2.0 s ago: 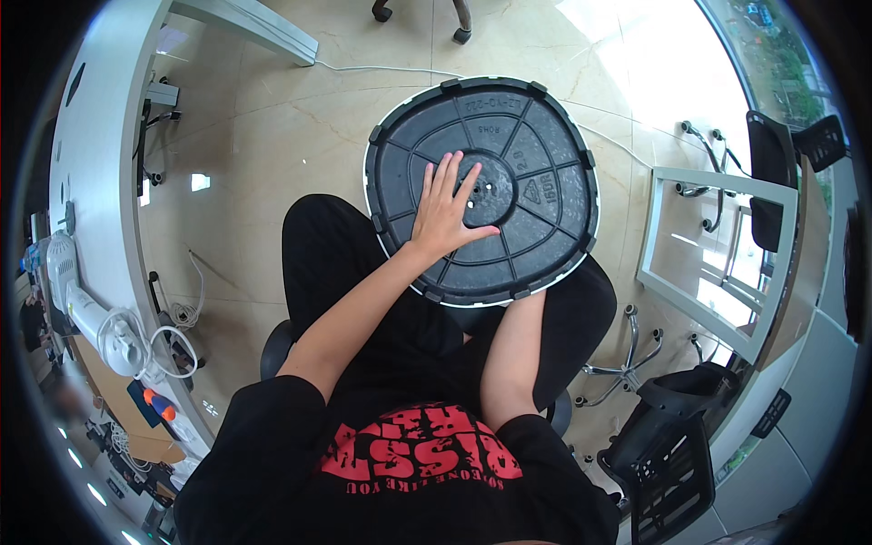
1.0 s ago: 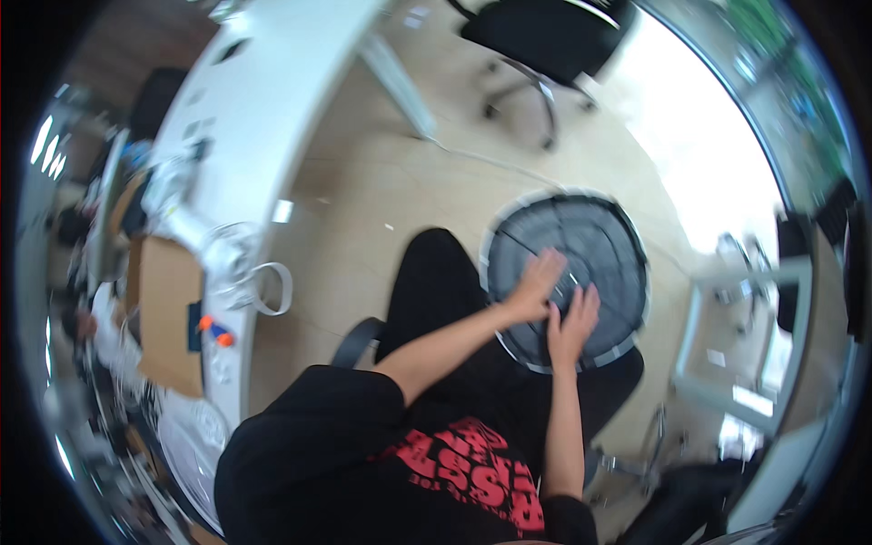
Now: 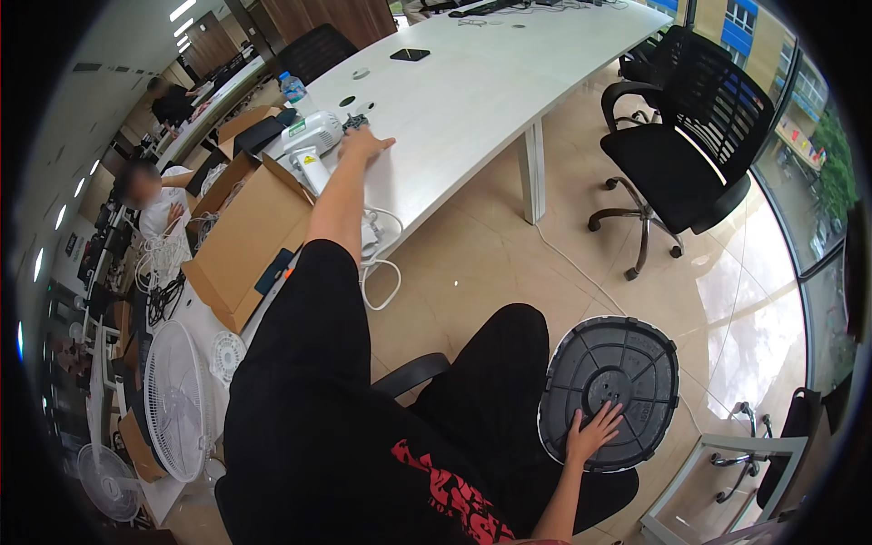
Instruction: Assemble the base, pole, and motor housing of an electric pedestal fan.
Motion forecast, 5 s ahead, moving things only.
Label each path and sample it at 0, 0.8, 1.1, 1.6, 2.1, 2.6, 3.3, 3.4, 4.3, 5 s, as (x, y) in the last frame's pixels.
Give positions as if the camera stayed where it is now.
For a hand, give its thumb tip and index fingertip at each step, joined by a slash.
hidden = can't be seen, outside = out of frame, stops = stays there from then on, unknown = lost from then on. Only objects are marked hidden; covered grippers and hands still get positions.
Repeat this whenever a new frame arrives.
gray star-shaped locking knob: (354, 124) (360, 127) (391, 127) (569, 145) (617, 393) (623, 396) (627, 397) (626, 397) (622, 394) (619, 393)
left hand: (396, 139)/(368, 125) (394, 143)/(369, 131) (379, 133)/(383, 114) (525, 128)/(528, 105) (600, 372)/(604, 361) (606, 382)/(613, 372) (600, 386)/(611, 376) (598, 394)/(609, 384) (598, 396)/(606, 386) (607, 404)/(617, 391)

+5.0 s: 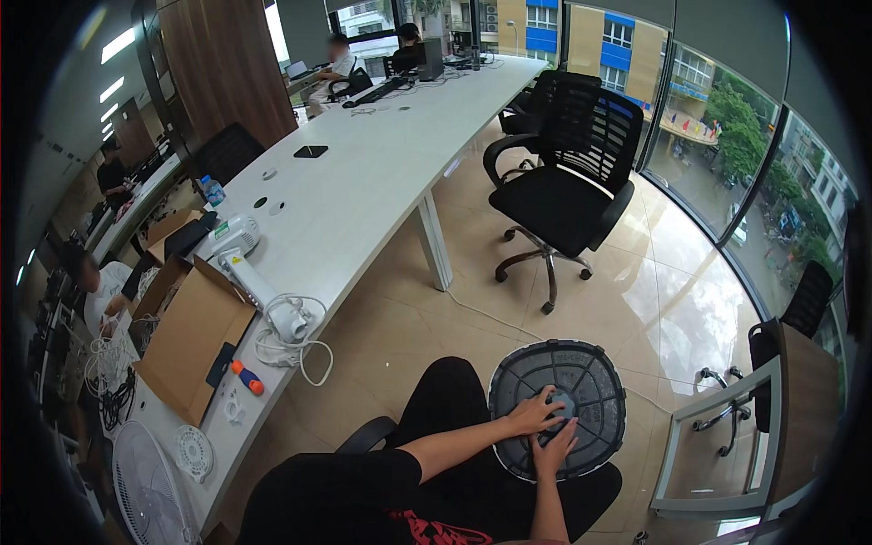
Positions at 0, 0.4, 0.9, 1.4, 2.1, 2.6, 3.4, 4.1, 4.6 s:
left hand: (556, 420)/(562, 406) (553, 421)/(562, 406) (547, 417)/(560, 407) (540, 408)/(554, 405) (537, 411)/(551, 403) (539, 413)/(552, 402) (543, 422)/(554, 402) stops
right hand: (530, 437)/(573, 418) (529, 434)/(574, 418) (525, 432)/(572, 418) (522, 432)/(568, 417) (519, 429)/(565, 415) (519, 429)/(564, 415) (522, 430)/(564, 413) (525, 429)/(557, 418) (526, 430)/(553, 420)

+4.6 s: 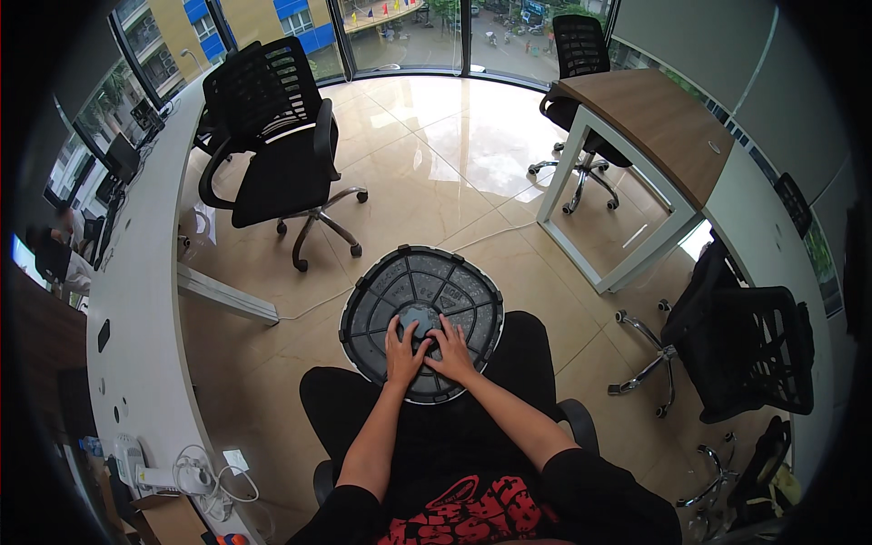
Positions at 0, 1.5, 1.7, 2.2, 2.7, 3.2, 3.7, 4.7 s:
right hand: (423, 358)/(432, 330) (426, 353)/(435, 322) (425, 351)/(435, 324) (426, 352)/(438, 313) (431, 348)/(435, 315) (441, 345)/(442, 319) (445, 337)/(446, 316) (438, 329)/(440, 321)

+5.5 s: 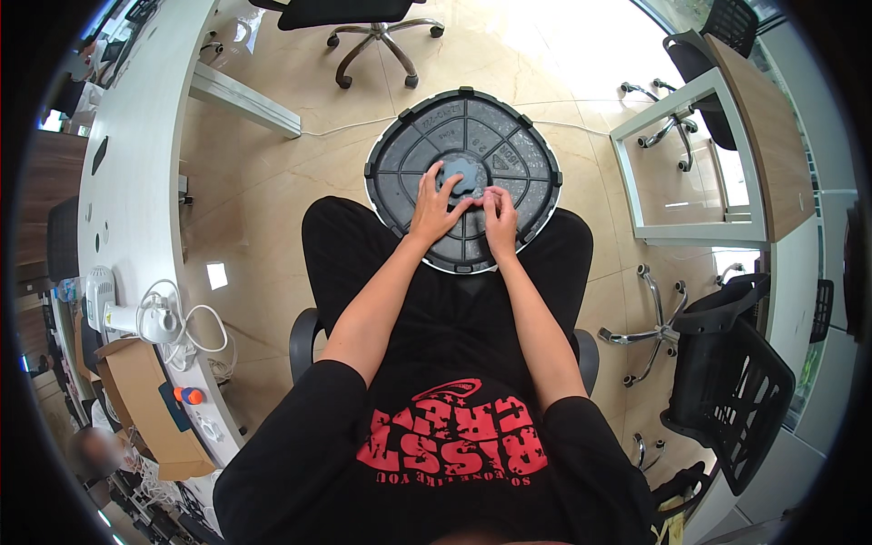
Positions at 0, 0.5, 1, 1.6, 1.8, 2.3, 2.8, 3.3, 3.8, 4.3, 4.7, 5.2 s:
right hand: (486, 194)/(485, 190) (497, 191)/(487, 197) (493, 186)/(487, 186) (497, 185)/(486, 182) (516, 186)/(499, 202) (495, 185)/(494, 171) (505, 186)/(492, 198) (501, 183)/(489, 181) (466, 198)/(462, 176) (457, 194)/(457, 167) (464, 196)/(443, 170) (453, 194)/(447, 169)

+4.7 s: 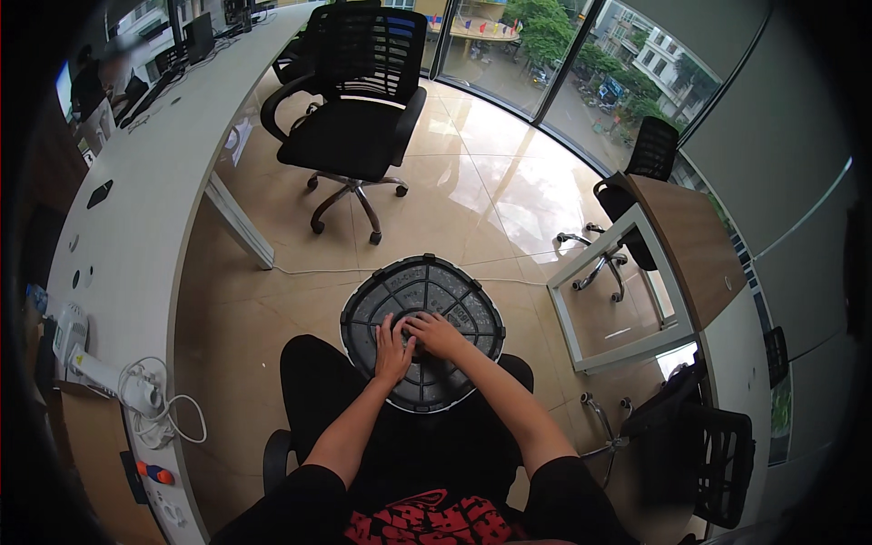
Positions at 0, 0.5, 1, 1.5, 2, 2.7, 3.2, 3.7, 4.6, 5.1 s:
white fan base with black ribbed underside: (422, 332) (423, 334) (423, 333) (423, 335) (420, 333) (430, 335) (439, 367) (371, 351) (352, 335) (320, 355)
white fan pole: hidden hidden hidden hidden hidden hidden (434, 222) (442, 232) (339, 307) (318, 332)
left hand: (412, 338)/(401, 318) (412, 339)/(401, 320) (412, 337)/(400, 319) (408, 338)/(397, 321) (382, 316)/(366, 298) (354, 297)/(359, 317) (377, 369)/(369, 345) (382, 445)/(379, 432) (348, 329)/(327, 282) (343, 340)/(327, 326)
right hand: (422, 346)/(406, 323) (413, 345)/(409, 322) (422, 349)/(403, 333) (422, 350)/(407, 330) (410, 349)/(407, 324) (512, 317)/(507, 328) (543, 275)/(498, 294) (417, 257)/(409, 251) (357, 338)/(340, 321) (391, 333)/(387, 321)

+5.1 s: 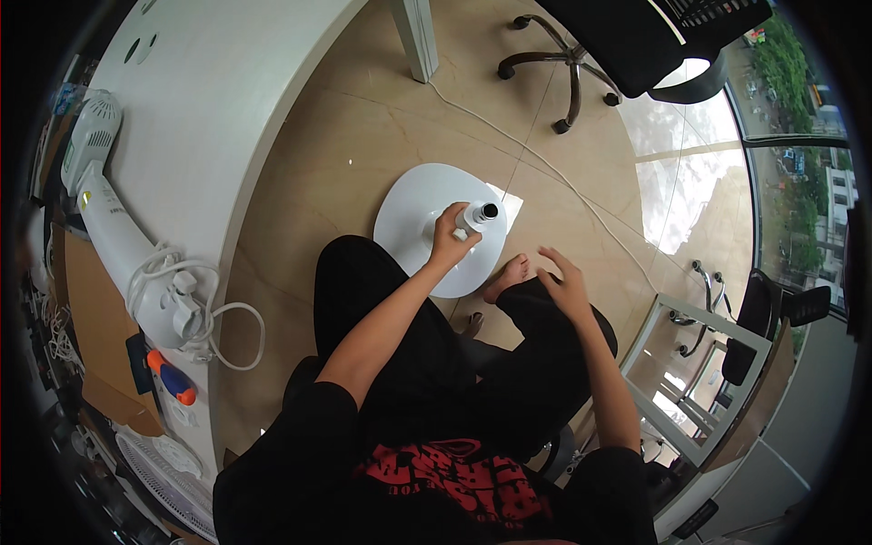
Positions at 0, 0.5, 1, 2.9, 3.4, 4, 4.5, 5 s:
white fan base with black ribbed underside: (439, 230) (447, 204) (468, 206) (294, 457) stops
white fan pole: (463, 221) (468, 205) (479, 206) (422, 334) stops
white fan motor housing with cord: (114, 234) (114, 234) (114, 234) (114, 234) (114, 234) (114, 234) (107, 224) (142, 383)
left hand: (480, 236)/(472, 210) (483, 215)/(475, 195) (492, 215)/(482, 193) unknown
right hand: (538, 273)/(541, 254) (595, 327)/(601, 324) (596, 328)/(599, 326) unknown

